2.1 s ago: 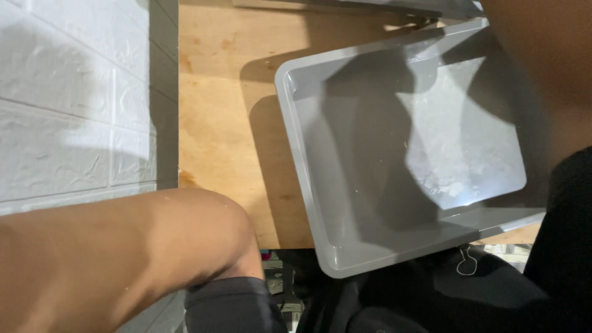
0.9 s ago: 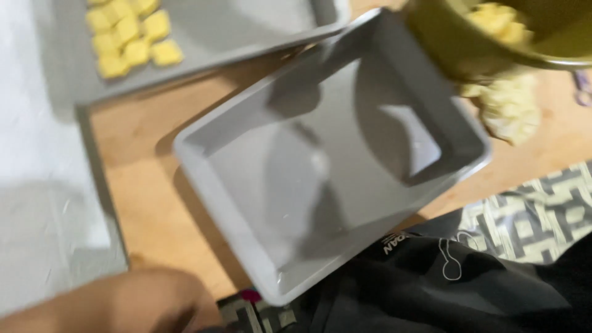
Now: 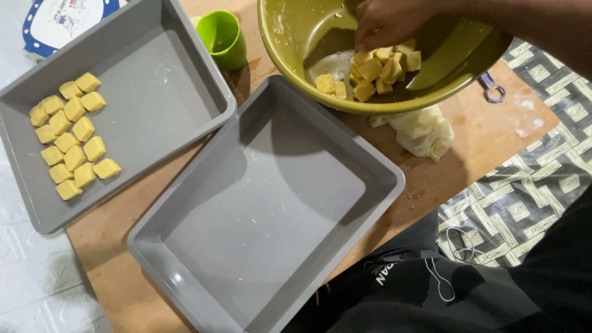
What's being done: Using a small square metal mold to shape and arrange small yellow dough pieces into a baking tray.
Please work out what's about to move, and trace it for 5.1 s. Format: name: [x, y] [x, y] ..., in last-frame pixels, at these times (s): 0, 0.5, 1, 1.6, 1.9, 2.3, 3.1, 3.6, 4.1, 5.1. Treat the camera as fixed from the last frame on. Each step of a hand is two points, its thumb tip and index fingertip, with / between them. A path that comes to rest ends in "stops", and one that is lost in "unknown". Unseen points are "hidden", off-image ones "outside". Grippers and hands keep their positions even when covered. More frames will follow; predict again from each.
small square metal mold: hidden hidden [258, 218] [269, 228] [271, 229] [272, 231] [273, 223] [263, 228] [263, 229] [266, 226]
yellow dough piece: hidden hidden [328, 131] [246, 227] [247, 235] [243, 238] [257, 230] [260, 225] stops

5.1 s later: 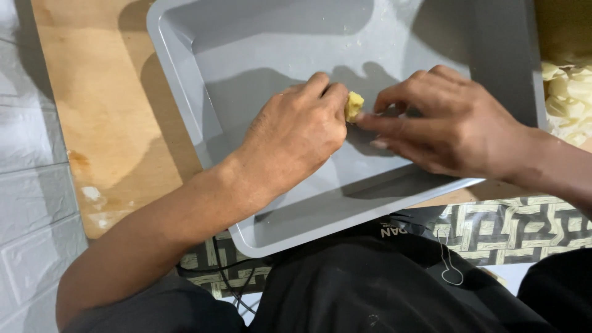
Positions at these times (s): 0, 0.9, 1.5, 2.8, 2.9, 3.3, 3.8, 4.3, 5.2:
small square metal mold: [352, 113] [345, 108] [346, 108] [341, 116] stops
yellow dough piece: [353, 106] [348, 107] [348, 108] [344, 115] [343, 115] [349, 109] stops
left hand: [316, 104]/[320, 118] [328, 109]/[316, 112] [299, 98]/[311, 122] [330, 120]/[331, 101] [331, 121]/[335, 101] [336, 109]/[333, 88] [327, 127]/[333, 96] [330, 122]/[322, 100] [356, 162]/[354, 107]
right hand: [379, 142]/[365, 116] [378, 128]/[366, 85] [365, 132]/[359, 100] [350, 150]/[345, 104] [352, 150]/[343, 103] [361, 138]/[352, 91] [361, 134]/[353, 98] [359, 142]/[333, 92] [371, 126]/[357, 92]

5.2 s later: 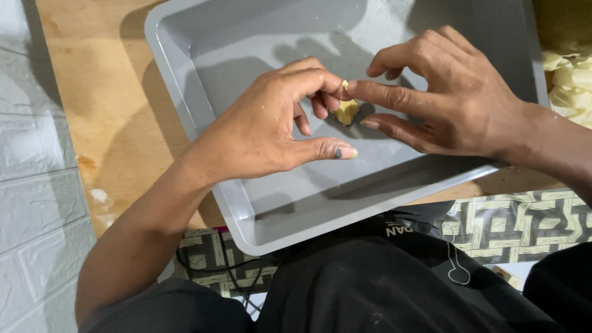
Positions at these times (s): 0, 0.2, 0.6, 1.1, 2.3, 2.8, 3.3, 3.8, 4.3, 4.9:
small square metal mold: [344, 113] [344, 113] [344, 113] [341, 110] [335, 101] [335, 101] [335, 98] [335, 99] stops
yellow dough piece: [347, 111] [347, 111] [347, 111] [344, 107] [339, 101] [339, 99] [339, 97] [338, 98] [340, 99] [338, 105]
left hand: [354, 158]/[351, 103] [340, 133]/[341, 93] [330, 140]/[337, 96] [333, 138]/[333, 96] [325, 113]/[331, 88] [326, 113]/[326, 89] [327, 111]/[322, 90] [325, 111]/[330, 89] [324, 108]/[328, 89] [328, 114]/[325, 71]
right hand: [369, 122]/[353, 88] [375, 123]/[361, 97] [368, 123]/[359, 88] [366, 127]/[362, 103] [360, 142]/[348, 114] [353, 135]/[342, 107] [349, 136]/[338, 108] [352, 134]/[341, 106] [347, 141]/[339, 105] [347, 135]/[338, 92]

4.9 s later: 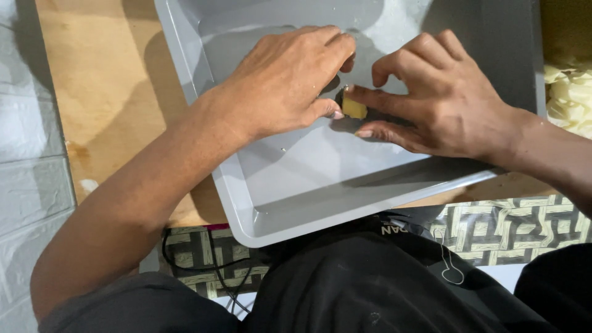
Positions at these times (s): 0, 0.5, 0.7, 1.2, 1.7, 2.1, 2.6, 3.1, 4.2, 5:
yellow dough piece: [354, 105] [354, 105] [358, 101] [356, 97] [358, 97] [358, 95] [361, 95] [360, 95] [360, 100] [358, 102]
left hand: [338, 113]/[339, 69] [345, 119]/[339, 70] [342, 114]/[341, 68] [343, 113]/[344, 79] [347, 112]/[345, 77] [347, 113]/[343, 72] [349, 112]/[343, 68] [349, 113]/[345, 66] [348, 118]/[325, 103] [345, 115]/[336, 91]
right hand: [360, 135]/[353, 91] [363, 133]/[348, 93] [368, 134]/[351, 88] [372, 146]/[356, 99] [380, 142]/[362, 91] [375, 145]/[361, 88] [381, 133]/[368, 72] [387, 138]/[375, 84] [385, 172]/[367, 109] [395, 89]/[406, 81]

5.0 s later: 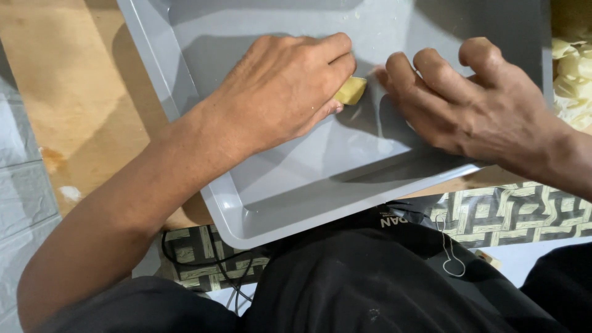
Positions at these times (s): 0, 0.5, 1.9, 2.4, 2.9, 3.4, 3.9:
left hand: [338, 104]/[326, 79] [338, 114]/[324, 71] [286, 39]/[305, 23] [285, 41]/[306, 20] [284, 38]/[305, 22] [284, 45]/[277, 49] [313, 80]/[328, 44]
right hand: [390, 74]/[401, 64] [390, 97]/[368, 72] [350, 118]/[335, 76] [350, 118]/[332, 110] [355, 112]/[336, 78] [356, 107]/[340, 98] [390, 108]/[378, 100]

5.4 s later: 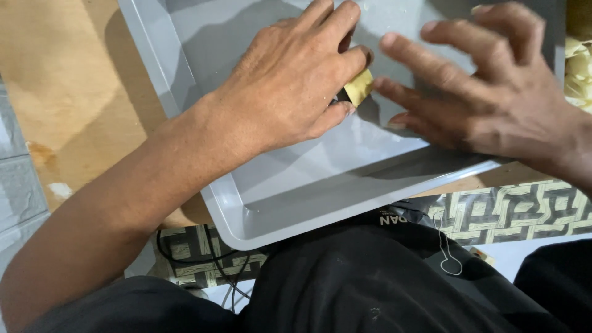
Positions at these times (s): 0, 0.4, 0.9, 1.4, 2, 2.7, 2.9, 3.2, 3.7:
left hand: [350, 106]/[347, 61] [350, 111]/[348, 52] [306, 55]/[336, 20] [296, 30]/[299, 22] [290, 33]/[294, 29] [346, 105]/[356, 41] [341, 109]/[350, 43] [322, 63]/[358, 15] [314, 41]/outside
right hand: [383, 119]/[371, 73] [387, 130]/[377, 73] [381, 132]/[367, 59] [380, 141]/[354, 66] [379, 150]/[344, 104] [394, 138]/[373, 73] [393, 137]/[372, 75] [383, 139]/[358, 89] [378, 137]/[347, 73]

